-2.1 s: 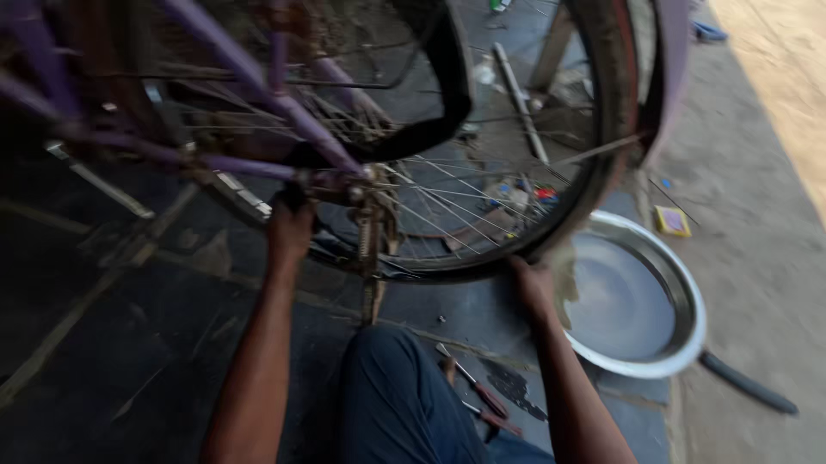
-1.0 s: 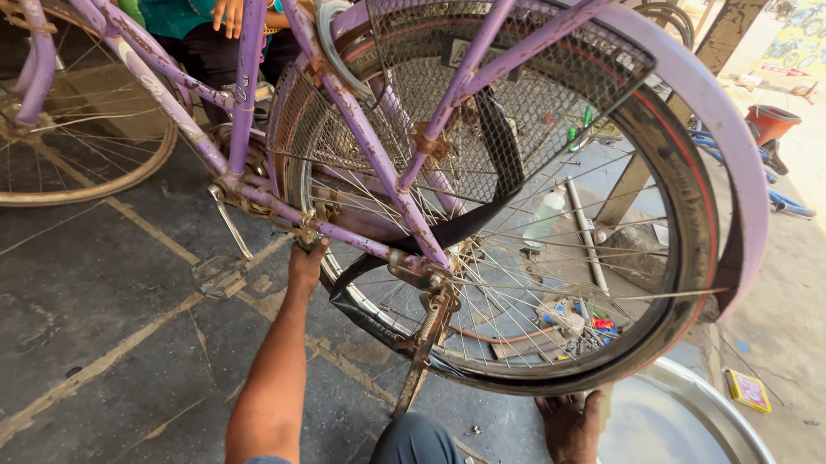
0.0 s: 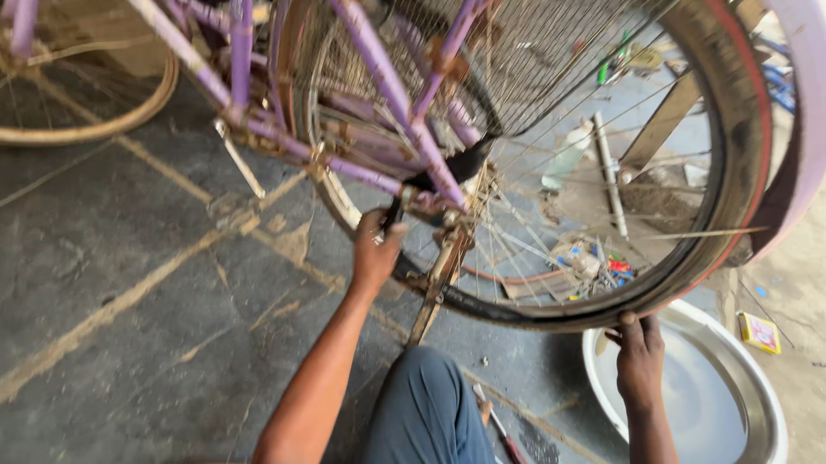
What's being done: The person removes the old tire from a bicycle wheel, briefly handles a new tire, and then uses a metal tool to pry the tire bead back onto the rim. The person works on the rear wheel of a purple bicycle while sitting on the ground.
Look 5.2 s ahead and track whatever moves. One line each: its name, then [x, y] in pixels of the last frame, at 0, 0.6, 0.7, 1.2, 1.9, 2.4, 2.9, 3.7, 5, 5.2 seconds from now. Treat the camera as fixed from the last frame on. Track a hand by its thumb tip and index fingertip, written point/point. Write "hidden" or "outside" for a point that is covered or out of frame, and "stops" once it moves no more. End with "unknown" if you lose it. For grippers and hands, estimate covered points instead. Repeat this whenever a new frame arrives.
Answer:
bicycle wheel with red-striped tire: [516, 155] [517, 178] [514, 192] [536, 245] [526, 232] [533, 206] [536, 206] [522, 210] [635, 374] [635, 374]
black inner tube: [445, 171] [415, 184] [419, 194] hidden hidden hidden hidden hidden hidden hidden
left hand: [399, 229]/[380, 213] [383, 221]/[372, 226] [382, 226]/[371, 240] [521, 370]/[519, 319] [500, 345]/[489, 317] [522, 355]/[517, 312] [517, 354]/[514, 306] [513, 356]/[502, 319] outside outside
right hand: [632, 313]/[626, 303] [629, 317]/[624, 313] [628, 339]/[621, 329] outside outside [547, 455]/[553, 450] outside outside unknown

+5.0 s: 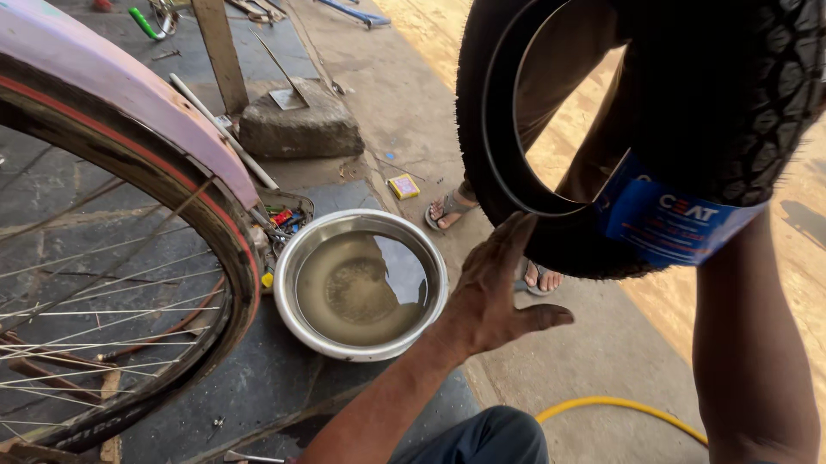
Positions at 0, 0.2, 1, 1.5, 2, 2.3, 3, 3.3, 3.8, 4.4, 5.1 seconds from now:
new black tire with blue label: [632, 129] [680, 232] outside outside outside outside outside outside outside outside outside
left hand: [565, 321]/[522, 218] outside/[640, 288] outside outside/[482, 439] outside/[496, 383] [546, 425]/[504, 379] outside outside outside/[400, 463] outside/[376, 460] outside/[298, 412]
right hand: outside/[712, 44] outside/[823, 135] outside [560, 455]/[552, 457] [570, 449]/[552, 449] [578, 453]/[556, 453] [649, 440]/[662, 397] [738, 450]/[754, 432] outside outside outside

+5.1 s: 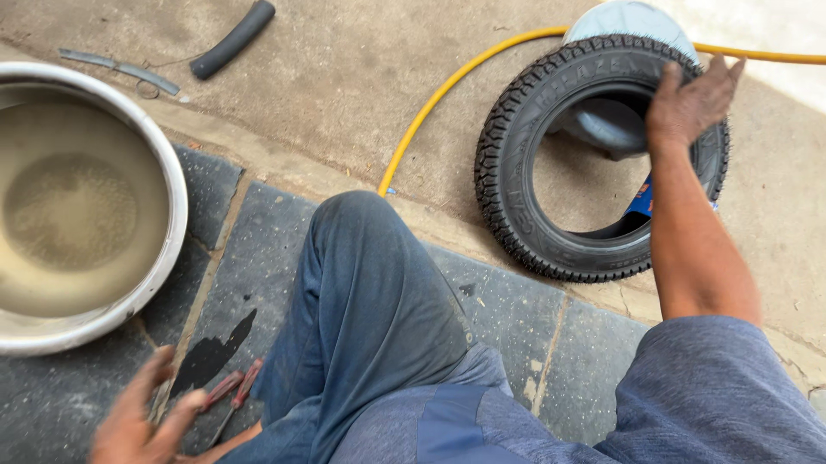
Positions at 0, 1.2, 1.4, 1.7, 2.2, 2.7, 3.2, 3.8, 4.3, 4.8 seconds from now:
left hand: [195, 399]/[160, 356] [40, 451]/[27, 453] [48, 452]/[39, 448] [73, 427]/[69, 421] [62, 432]/[28, 433] [55, 442]/[1, 433] outside outside outside outside
right hand: [671, 64]/[725, 54] outside outside/[10, 450] [56, 458]/[35, 434] [40, 441]/[40, 425] [55, 433]/[24, 431] outside outside outside outside

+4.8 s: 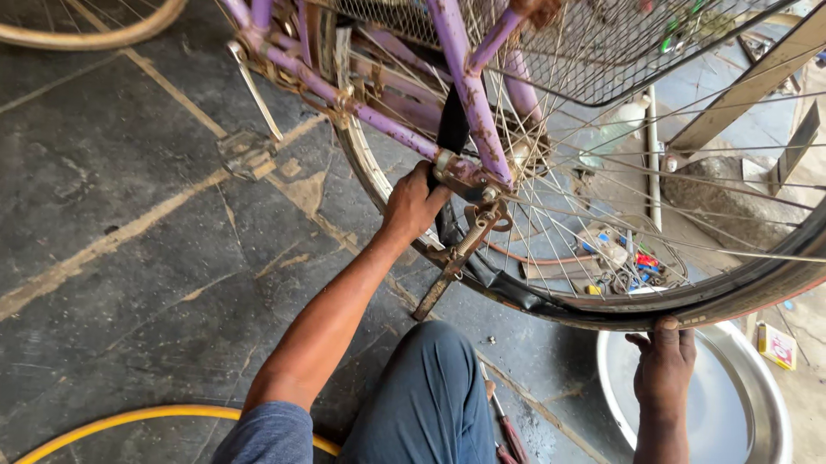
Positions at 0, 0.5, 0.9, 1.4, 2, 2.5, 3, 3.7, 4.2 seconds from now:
bicycle wheel with red-striped tire: [568, 142] [553, 175] [553, 217] [543, 208] [550, 209] [538, 223] [529, 170] [552, 137] [552, 137]
black inner tube: [450, 135] [367, 192] [373, 203] [379, 213] [386, 212] [383, 210] [381, 186] [394, 208] [406, 176]
left hand: [450, 182]/[436, 169] [390, 229]/[374, 249] [528, 361]/[521, 323] [528, 352]/[516, 310] [521, 345]/[522, 319] [489, 317]/[485, 312] [503, 322]/[516, 304] [360, 167]/[358, 157] [403, 154]/[410, 162]
right hand: [671, 320]/[664, 306] [646, 346]/[646, 319] [558, 364]/[569, 353] [571, 316]/[571, 315] [538, 340]/[564, 327] [531, 353]/[555, 327] [530, 347]/[553, 309] [543, 395]/[546, 385] [501, 388]/[503, 376]

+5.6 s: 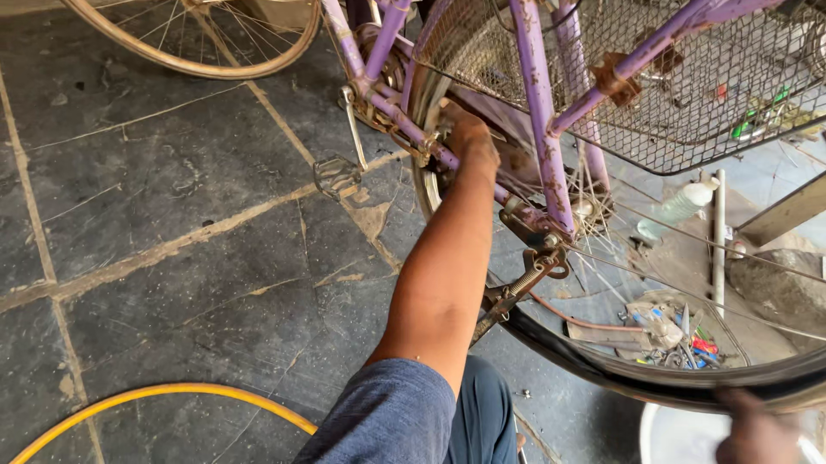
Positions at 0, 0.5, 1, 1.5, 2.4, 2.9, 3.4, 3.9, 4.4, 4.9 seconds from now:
bicycle wheel with red-striped tire: [613, 193] [630, 265] [609, 270] [601, 245] [593, 200] [586, 185] [585, 218] [588, 287] [599, 265] [597, 217]
black inner tube: [516, 322] [547, 335] [463, 267] [460, 251] [466, 260] [458, 248] [549, 358] [453, 260] [456, 253] [455, 246]
left hand: [447, 96]/[470, 119] [517, 212]/[491, 181] [564, 409]/[567, 362] [555, 394]/[560, 373] [535, 389]/[535, 364] [524, 386]/[524, 342] [513, 365]/[508, 356] [532, 387]/[531, 368] [504, 359]/[513, 340] [437, 171]/[418, 163]
right hand: [731, 420]/[720, 381] [664, 440]/[666, 433] [579, 409]/[593, 391] [577, 392]/[582, 383] [558, 408]/[575, 405] [558, 417]/[580, 412] [570, 394]/[582, 392] [552, 412]/[575, 410] [553, 441]/[569, 424] [682, 414]/[655, 373]

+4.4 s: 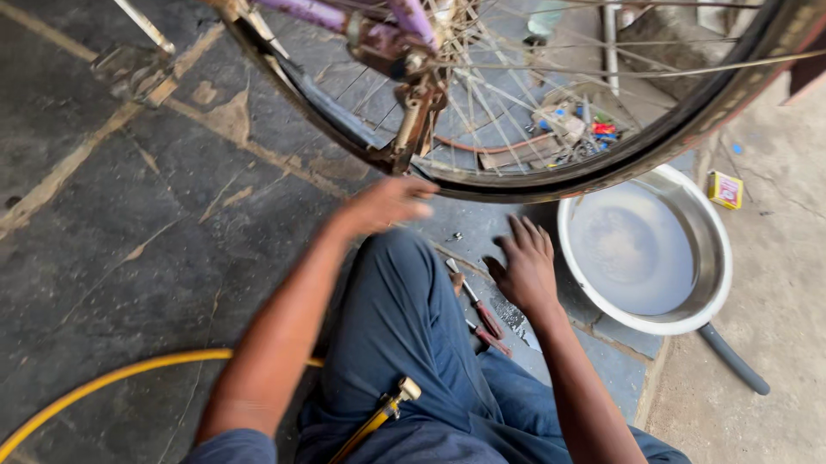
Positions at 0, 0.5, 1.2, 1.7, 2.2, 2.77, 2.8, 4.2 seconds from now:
bicycle wheel with red-striped tire: [490, 77] [475, 18] [483, 53] [502, 80] [500, 78] [502, 81] [502, 76] [454, 0]
black inner tube: [338, 119] [337, 111] [501, 187] [480, 177] [478, 182] [502, 191] [502, 191] hidden
left hand: [424, 211]/[430, 189] [274, 18]/[250, 16] [377, 192]/[374, 194] [518, 236]/[507, 189] [514, 245]/[496, 204] [470, 188]/[463, 172] [466, 184]/[461, 171] [468, 203]/[468, 181]
right hand: [488, 263]/[498, 243] [587, 197]/[563, 169] [628, 217]/[636, 214] [559, 212]/[567, 182] [545, 191]/[546, 187] [545, 186]/[549, 184] [546, 186]/[550, 184] [518, 215]/[530, 191]

